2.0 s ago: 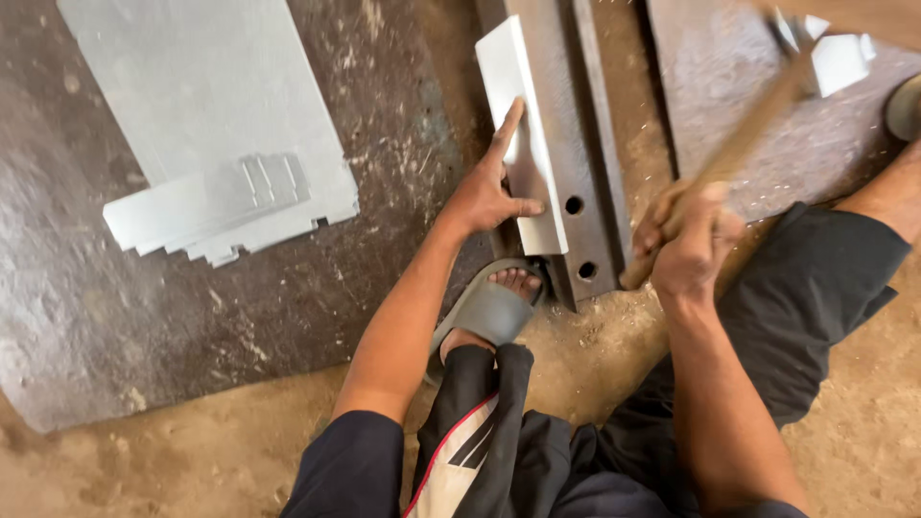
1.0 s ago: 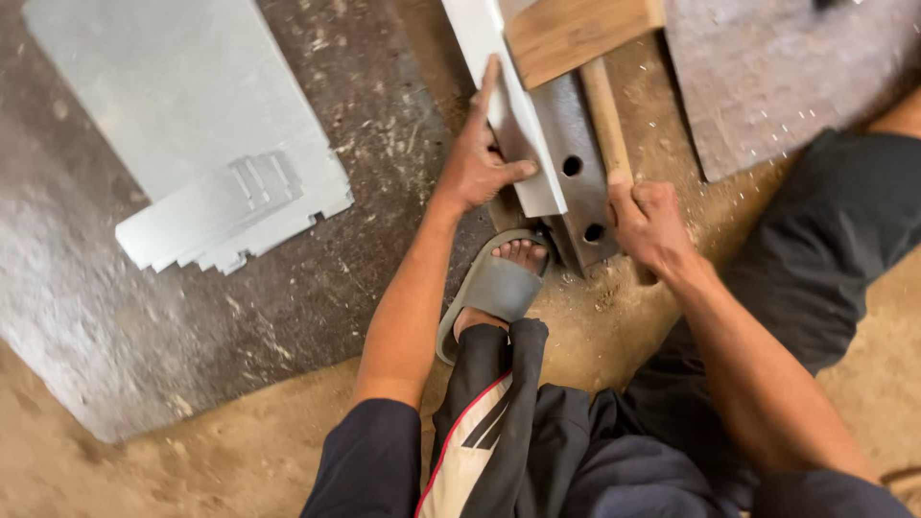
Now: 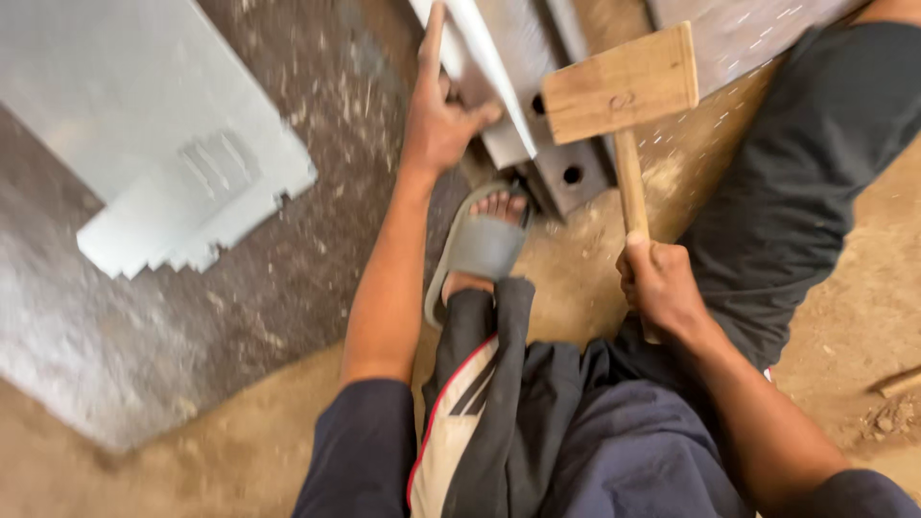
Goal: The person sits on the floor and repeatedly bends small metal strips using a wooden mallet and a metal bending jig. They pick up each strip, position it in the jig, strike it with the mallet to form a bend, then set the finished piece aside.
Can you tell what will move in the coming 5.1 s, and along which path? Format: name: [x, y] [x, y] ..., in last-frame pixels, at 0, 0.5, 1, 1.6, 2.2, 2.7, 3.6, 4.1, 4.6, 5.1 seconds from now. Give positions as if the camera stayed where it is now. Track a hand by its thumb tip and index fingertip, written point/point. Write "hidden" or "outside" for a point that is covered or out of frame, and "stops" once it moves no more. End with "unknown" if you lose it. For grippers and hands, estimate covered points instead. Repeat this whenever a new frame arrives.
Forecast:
wooden mallet: [623, 122] [703, 76] [703, 76] [703, 76] [703, 76] [703, 76] [721, 66] [614, 110] [627, 102] [661, 85]
silver metal strip: [482, 60] [483, 48] hidden hidden hidden outside stops
silver metal strip: [144, 219] [144, 219] [144, 219] [138, 219] [159, 245] [430, 156] [421, 157] [416, 150] [423, 149] [426, 150]
left hand: [503, 108]/[435, 20] [542, 115]/[453, 21] [329, 134]/[296, 108] [219, 191]/[149, 135] [223, 188]/[179, 191] [532, 132]/[484, 75] [533, 156]/[496, 61] [519, 160]/[490, 64] stops
right hand: [644, 230]/[635, 271] [596, 198]/[626, 106] [715, 16]/outside [725, 108]/[743, 81] [690, 154]/[697, 137] [545, 126]/[549, 113] [681, 167]/[689, 170] [636, 209]/[639, 244] [640, 217]/[641, 242] [655, 229]/[646, 249]

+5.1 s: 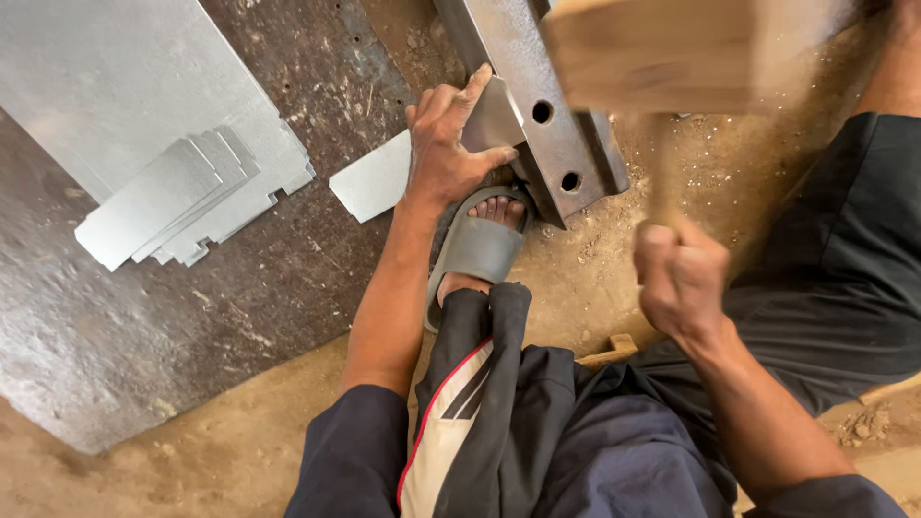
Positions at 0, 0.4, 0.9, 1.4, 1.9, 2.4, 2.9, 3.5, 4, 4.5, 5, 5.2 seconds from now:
wooden mallet: [659, 94] [755, 89] [618, 80] [607, 109] [681, 48] [613, 119] [551, 11] [578, 3] [655, 84] [633, 106] [655, 104] [829, 175]
left hand: [513, 164]/[486, 67] [513, 163]/[488, 69] [512, 164]/[488, 68] [513, 158]/[487, 63] [515, 157]/[489, 61] [449, 157]/[433, 102] [419, 158]/[425, 153] [529, 161]/[486, 57] [521, 152]/[491, 59] stops
right hand: [652, 234]/[641, 254] [652, 225]/[634, 254] [649, 188]/[633, 223] [639, 218]/[631, 249] [652, 190]/[641, 229] [632, 205]/[635, 245] [555, 135]/[553, 142] [541, 128]/[552, 137] [646, 198]/[639, 238] [632, 217]/[637, 249] [644, 234]/[641, 252] [679, 248]/[653, 260]

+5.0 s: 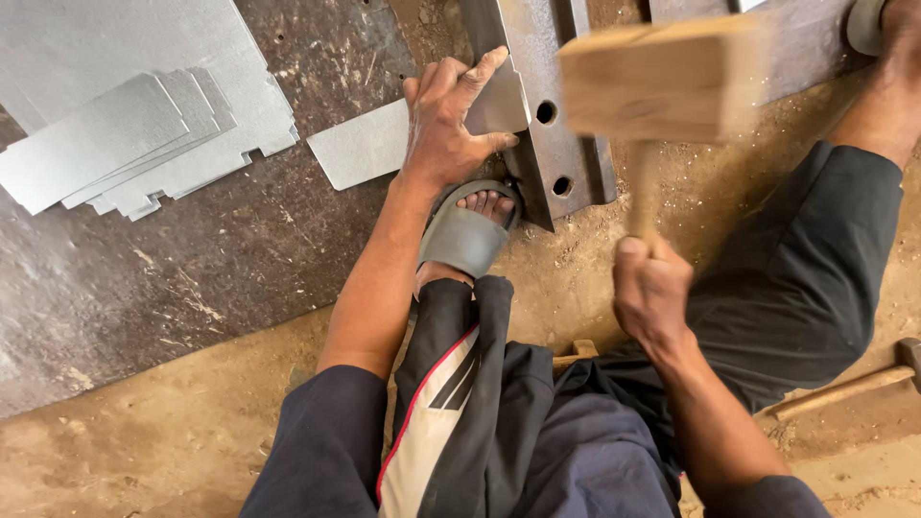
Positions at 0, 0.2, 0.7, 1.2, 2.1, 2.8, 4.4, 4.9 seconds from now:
wooden mallet: [655, 122] [805, 211] [684, 88] [651, 124] [627, 116] outside [781, 232] [679, 102]
silver metal strip: [417, 127] [419, 129] [419, 125] [421, 127] [422, 122] [498, 41] [476, 63] [472, 44]
left hand: [515, 148]/[503, 51] [516, 150]/[505, 53] [512, 148]/[502, 49] [511, 150]/[502, 50] [476, 151]/[461, 57] [489, 36]/[461, 28] [509, 23]/outside [504, 26]/outside
right hand: [629, 245]/[622, 262] [664, 262]/[635, 271] [628, 223]/[610, 255] [629, 228]/[613, 266] [628, 208]/[624, 250] [545, 144]/[553, 152] [682, 291]/[653, 284] [641, 220]/[617, 250]

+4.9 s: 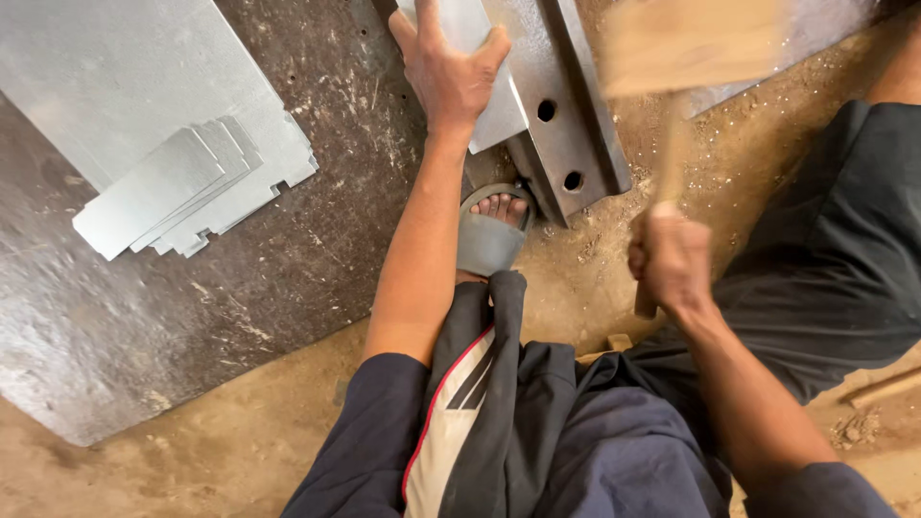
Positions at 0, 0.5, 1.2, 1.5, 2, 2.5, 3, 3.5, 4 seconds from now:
wooden mallet: [685, 79] [621, 113] [579, 17] outside outside outside outside outside outside
left hand: [497, 33]/outside [508, 23]/outside [522, 40]/outside [513, 44]/outside [511, 46]/outside [515, 38]/outside [515, 37]/outside [519, 35]/outside [505, 78]/[463, 39]
right hand: [660, 206]/[639, 239] [629, 214]/[637, 258] [586, 130]/[583, 164] [605, 56]/[600, 111] [644, 62]/[611, 86] [605, 97]/[610, 146] [611, 48]/[599, 95] [656, 10]/[636, 69] [544, 150]/[568, 170]

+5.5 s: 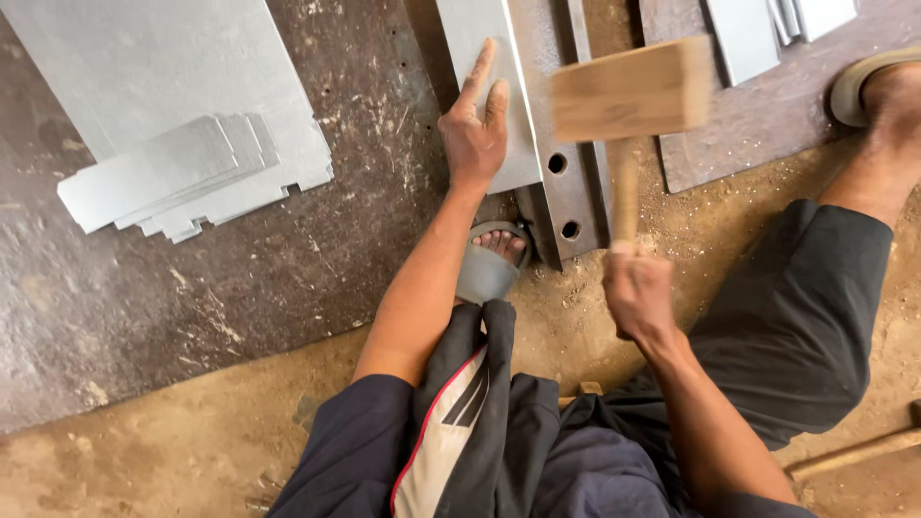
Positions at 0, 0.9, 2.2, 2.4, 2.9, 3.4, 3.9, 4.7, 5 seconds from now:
wooden mallet: [626, 127] [841, 104] [614, 15] outside [684, 8] [641, 54] [657, 52] [718, 31] [632, 88]
silver metal strip: [492, 79] [495, 94] [507, 95] [510, 98] [512, 91] [511, 104] [494, 82] stops
left hand: [501, 88]/[486, 49] [519, 76]/[489, 11] [525, 81]/[502, 10] [525, 76]/[498, 8] [529, 78]/[499, 10] [524, 75]/[495, 10] [537, 151]/[502, 83] [527, 130]/[495, 60] [531, 130]/[498, 63]
right hand: [629, 248]/[618, 279] [680, 238]/[651, 249] [631, 126]/[625, 159] [636, 113]/[626, 141] [632, 141]/[622, 175] [629, 174]/[620, 214] [648, 177]/[631, 212] [649, 148]/[628, 186] [644, 196]/[630, 231]

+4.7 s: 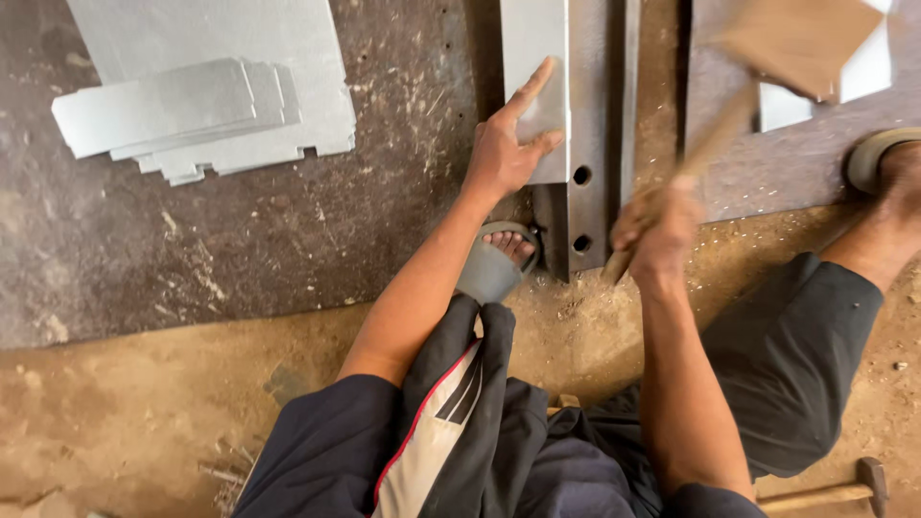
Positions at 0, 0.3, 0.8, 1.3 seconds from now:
wooden mallet: [770, 75] [673, 114] [799, 171] [810, 209]
silver metal strip: [537, 72] [540, 78] [540, 103] [540, 104]
left hand: [560, 136]/[543, 58] [564, 136]/[545, 62] [567, 129]/[545, 68] [555, 138]/[538, 80]
right hand: [677, 177]/[649, 210] [664, 223]/[643, 255] [674, 254]/[644, 277] [682, 290]/[649, 315]

